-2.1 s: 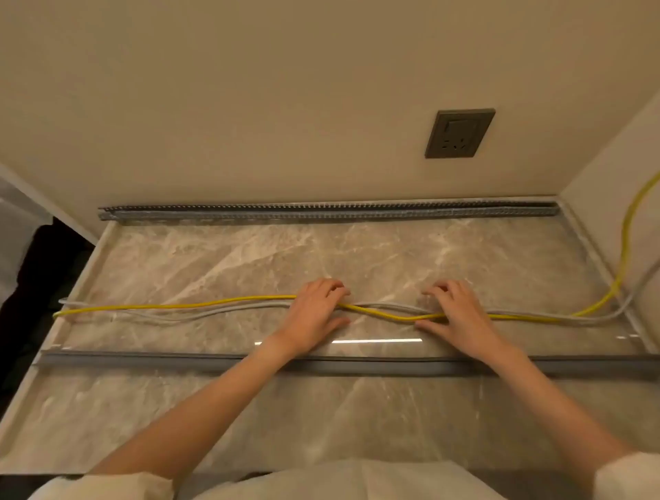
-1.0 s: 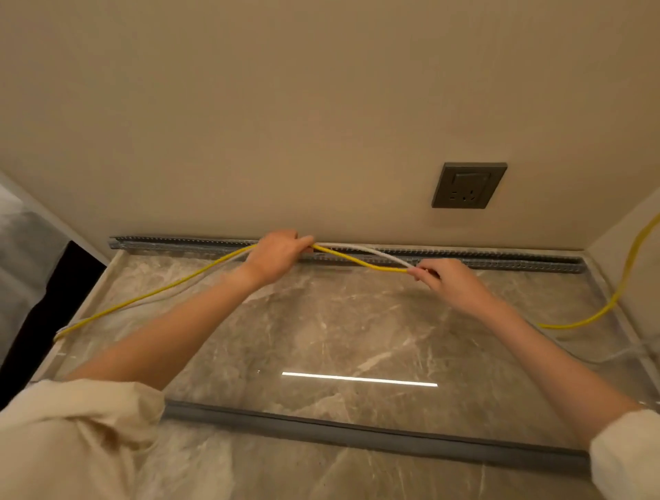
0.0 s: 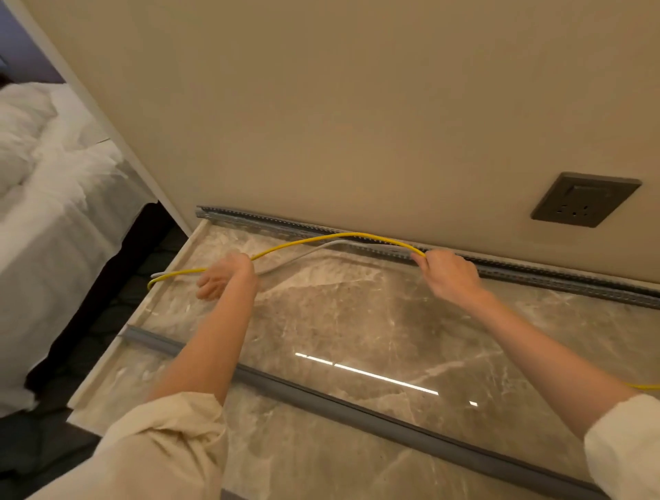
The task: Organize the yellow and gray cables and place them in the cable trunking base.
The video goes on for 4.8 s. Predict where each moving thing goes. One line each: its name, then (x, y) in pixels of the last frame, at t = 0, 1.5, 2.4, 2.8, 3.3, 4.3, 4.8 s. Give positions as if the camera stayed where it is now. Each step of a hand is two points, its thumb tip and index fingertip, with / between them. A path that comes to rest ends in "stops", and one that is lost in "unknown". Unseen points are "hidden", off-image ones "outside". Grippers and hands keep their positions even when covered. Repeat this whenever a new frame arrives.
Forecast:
yellow and gray cable bundle: (397, 245) (439, 244) (474, 244) (478, 258) (477, 265) (464, 265) (467, 266)
left hand: (226, 264)/(208, 279) (377, 238)/(386, 229) (453, 241)/(466, 241) (463, 254)/(463, 255) (467, 261)/(479, 254) (532, 280)/(539, 269) (544, 285)/(553, 276)
right hand: (411, 252)/(429, 271) (530, 282)/(546, 301) (562, 263)/(569, 274) (589, 282)/(576, 271) (582, 286)/(586, 292) (609, 289)/(620, 293) (634, 290)/(652, 298)

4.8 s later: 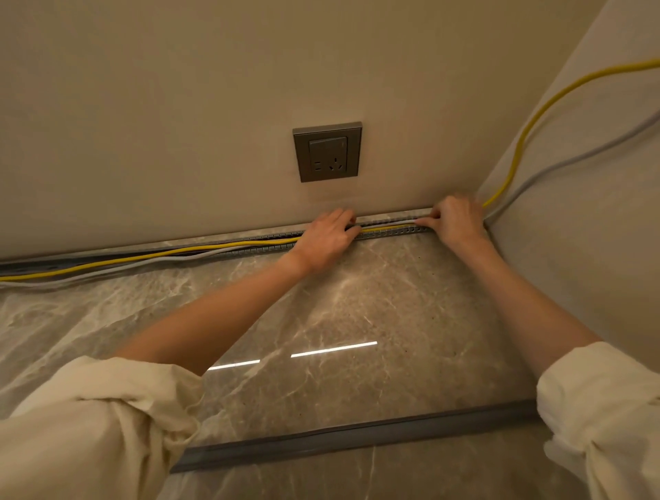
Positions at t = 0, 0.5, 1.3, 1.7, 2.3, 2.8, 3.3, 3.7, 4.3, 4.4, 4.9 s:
yellow and gray cable bundle: (273, 243) (283, 242) (283, 238) (281, 237) (280, 232) (281, 243) (276, 246) (277, 243) (269, 243) (271, 244) (254, 250)
left hand: (345, 240)/(352, 228) (382, 228)/(382, 218) (366, 233)/(376, 221) (363, 229)/(375, 218) (352, 224)/(370, 211) (361, 235)/(374, 225) (343, 243)/(356, 223) (256, 248)/(256, 239) (253, 245)/(253, 244) (256, 247)/(254, 246) (199, 266)/(205, 248)
right hand: (417, 220)/(433, 221) (450, 227)/(451, 233) (457, 203)/(455, 208) (467, 199)/(461, 206) (466, 200)/(457, 205) (433, 227)/(433, 217) (398, 247)/(406, 230) (372, 238)/(404, 220) (302, 266)/(295, 236) (300, 267)/(295, 243) (293, 247)/(296, 243)

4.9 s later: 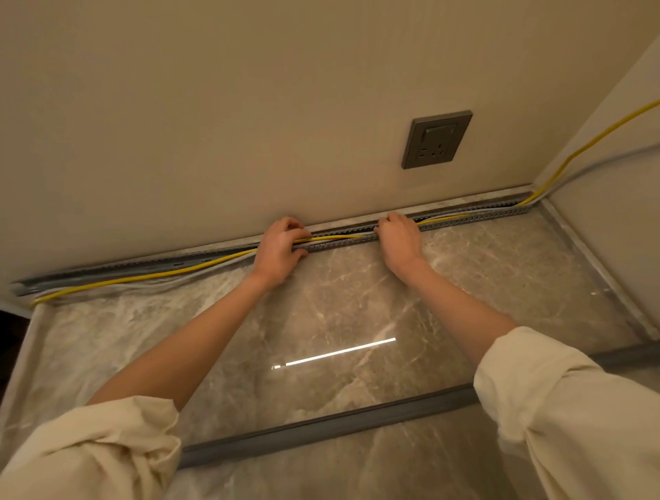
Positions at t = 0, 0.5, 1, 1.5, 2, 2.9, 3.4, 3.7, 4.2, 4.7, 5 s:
yellow and gray cable bundle: (351, 236) (351, 234) (357, 236) (361, 234) (365, 234) (358, 235) (356, 236) (344, 237) (337, 239) stops
left hand: (304, 253)/(308, 237) (257, 251)/(260, 249) (250, 249)/(259, 250) (219, 266)/(223, 247) (187, 261)/(190, 259) (149, 274)/(148, 261) (101, 267)/(109, 263) (106, 269)/(105, 266) (2, 289)/(11, 292) (29, 310)/(36, 303) (8, 303)/(12, 305)
right hand: (385, 232)/(384, 229) (388, 233)/(387, 226) (293, 263)/(287, 246) (277, 250)/(285, 244) (287, 252)/(288, 246) (204, 265)/(214, 260) (187, 262)/(191, 255) (126, 273)/(124, 260) (143, 271)/(126, 260) (143, 270)/(124, 261) (137, 271)/(126, 264)

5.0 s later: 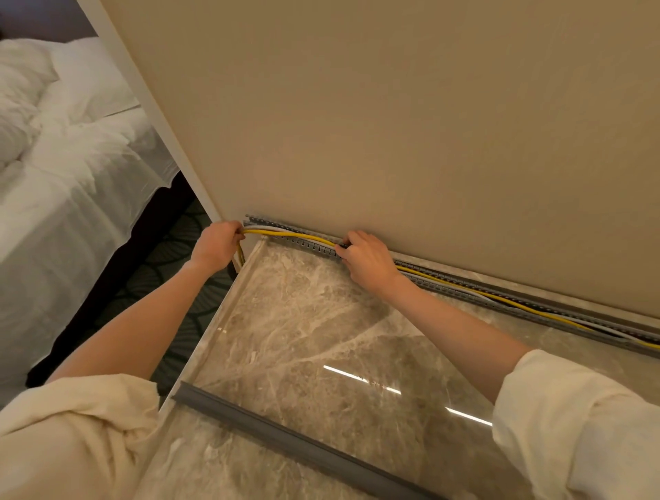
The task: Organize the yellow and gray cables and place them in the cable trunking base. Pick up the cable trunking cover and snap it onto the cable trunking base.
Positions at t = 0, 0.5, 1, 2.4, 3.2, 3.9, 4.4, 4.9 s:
yellow and gray cable bundle: (552, 315) (557, 317) (553, 318) (606, 342) stops
long gray trunking cover: (407, 491) (407, 491) (407, 491) (407, 491) (500, 482) (494, 373) (502, 304) (494, 277)
left hand: (241, 234)/(240, 236) (229, 222)/(235, 217) (257, 217)/(259, 218) (477, 404)/(479, 389) outside (631, 491)/(571, 456) (543, 335)/(526, 326) (529, 297)/(522, 284)
right hand: (345, 255)/(337, 244) (348, 256)/(337, 249) (348, 258)/(338, 250) outside/(656, 452) outside outside outside outside

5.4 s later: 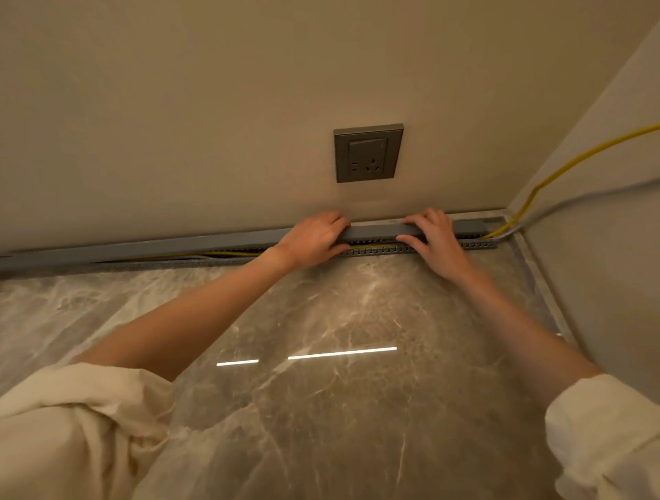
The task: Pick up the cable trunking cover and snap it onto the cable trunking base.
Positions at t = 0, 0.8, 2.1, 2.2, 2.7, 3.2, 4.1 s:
gray slotted trunking base: (258, 259) (258, 259) (276, 251) (276, 250) (277, 249) (276, 247) (296, 253)
long gray trunking cover: (253, 240) (266, 242) (280, 237) (279, 235) (280, 234) stops
left hand: (348, 244)/(344, 225) (379, 247)/(363, 232) (403, 222)/(383, 230) (401, 222)/(379, 229) (392, 221)/(382, 220) (406, 223)/(385, 215) (406, 226)/(387, 225)
right hand: (401, 237)/(405, 224) (488, 252)/(497, 246) (500, 233)/(504, 230) (500, 232)/(505, 228) (504, 232)/(511, 228) (503, 229)/(509, 224) (505, 230)/(505, 225)

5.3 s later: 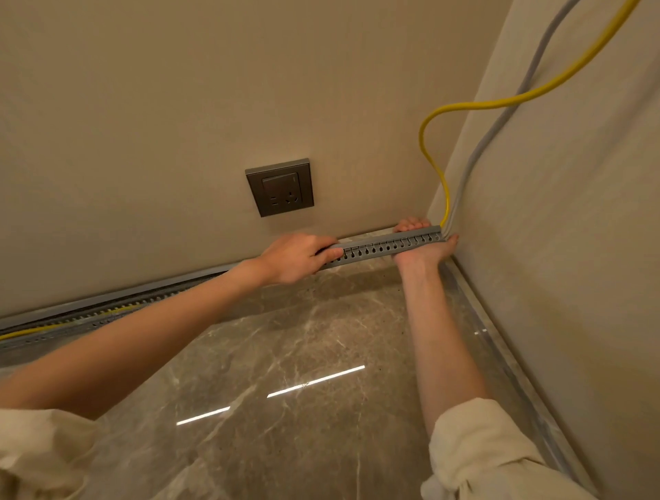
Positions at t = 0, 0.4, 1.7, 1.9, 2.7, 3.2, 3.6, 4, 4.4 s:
gray slotted trunking base: (206, 290) (211, 294) (214, 293) (213, 292) (227, 291) (207, 294) (209, 301) stops
long gray trunking cover: (206, 274) (211, 277) (213, 282) (211, 279) (217, 284) (190, 286) (182, 297) (172, 298) (152, 299)
left hand: (340, 247)/(330, 257) (375, 252)/(376, 254) (362, 264)/(357, 254) (361, 261)/(360, 247) (248, 298)/(242, 280) (178, 314)/(163, 297) (182, 311)/(167, 301) (151, 325)/(146, 303) (22, 344)/(24, 326)

